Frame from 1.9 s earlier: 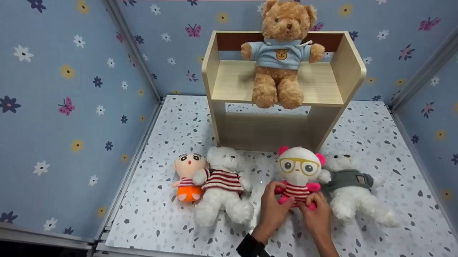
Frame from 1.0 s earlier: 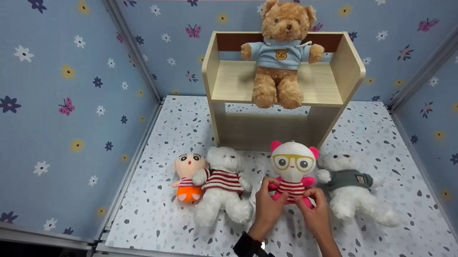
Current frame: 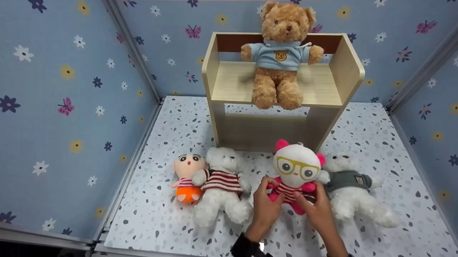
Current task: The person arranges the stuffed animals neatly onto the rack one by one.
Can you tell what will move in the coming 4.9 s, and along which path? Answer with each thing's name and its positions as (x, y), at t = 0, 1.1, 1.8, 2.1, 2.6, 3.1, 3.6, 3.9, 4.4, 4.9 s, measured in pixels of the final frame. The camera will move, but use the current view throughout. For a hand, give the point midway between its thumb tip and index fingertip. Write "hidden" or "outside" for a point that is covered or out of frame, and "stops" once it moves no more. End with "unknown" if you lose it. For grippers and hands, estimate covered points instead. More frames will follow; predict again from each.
pink and white panda plush with yellow glasses: (296, 178) (296, 174) (298, 172) (301, 170) (306, 169) (308, 168) (311, 167) (313, 166) (314, 163) (318, 150)
left hand: (276, 186) (277, 183) (278, 181) (275, 176) (255, 160) (229, 131) (216, 108) stops
right hand: (295, 182) (288, 180) (291, 178) (294, 176) (300, 174) (303, 174) (305, 173) (306, 172) (306, 168) (311, 156)

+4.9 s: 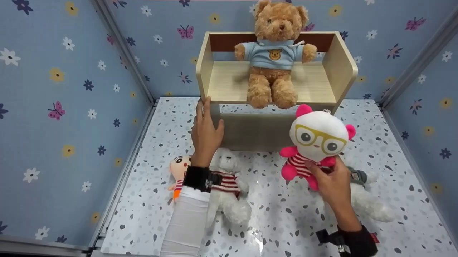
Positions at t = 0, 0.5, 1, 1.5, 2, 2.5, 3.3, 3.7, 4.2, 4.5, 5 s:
pink and white panda plush with yellow glasses: (313, 148) (336, 119) (339, 93) (333, 78) (329, 68) (326, 64) stops
right hand: (307, 154) (326, 127) (329, 103) (324, 86) (323, 76) (324, 75) (319, 82) (320, 83) (318, 99) (316, 108) (296, 134)

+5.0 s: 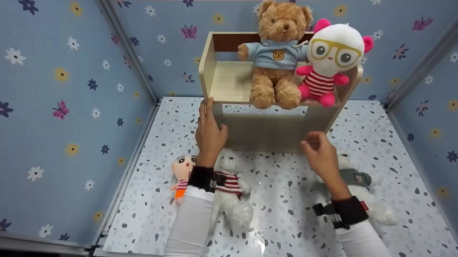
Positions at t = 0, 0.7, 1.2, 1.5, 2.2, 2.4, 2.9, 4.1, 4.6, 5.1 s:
left hand: (212, 107) (211, 108) (212, 108) (211, 108) (211, 110) (210, 112) (209, 135) (206, 170) (211, 175) (216, 182)
right hand: (299, 135) (267, 181) (263, 191) (262, 191) stops

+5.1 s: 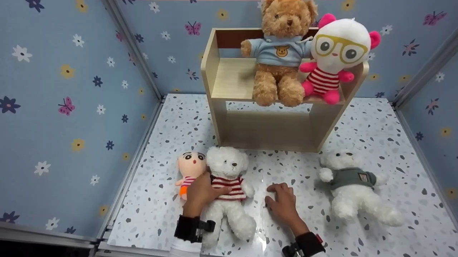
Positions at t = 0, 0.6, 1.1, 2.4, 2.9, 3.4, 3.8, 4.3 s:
white teddy bear in red striped sweater: (228, 189) (229, 189) (229, 190) (249, 196) (256, 198) (258, 198) (261, 198) (262, 197)
left hand: (218, 179) (218, 178) (218, 179) (238, 185) (244, 184) (246, 183) (249, 183) (250, 182)

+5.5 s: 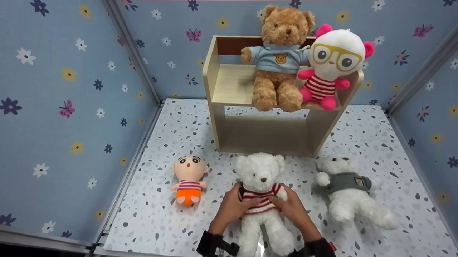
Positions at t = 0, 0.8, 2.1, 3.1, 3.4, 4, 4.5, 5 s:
white teddy bear in red striped sweater: (260, 200) (260, 197) (265, 188) (269, 187) (271, 186) (268, 181) (265, 166) (261, 150)
left hand: (250, 187) (243, 184) (231, 172) (213, 115) (211, 107) stops
right hand: (264, 189) (265, 187) (272, 181) (277, 179) (278, 179) (276, 173) (272, 159) (269, 144)

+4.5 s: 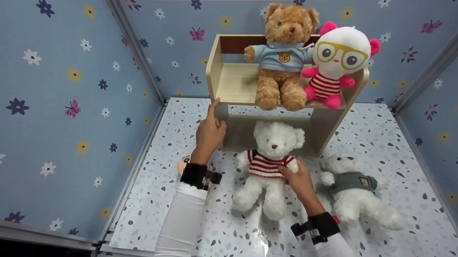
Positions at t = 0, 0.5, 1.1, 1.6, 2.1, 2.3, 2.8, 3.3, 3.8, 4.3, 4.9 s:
white teddy bear in red striped sweater: (268, 166) (265, 149) (256, 139) (255, 131) (253, 127) (252, 125) (250, 127) (248, 126) (247, 123) stops
right hand: (276, 158) (272, 143) (265, 130) (267, 121) unknown

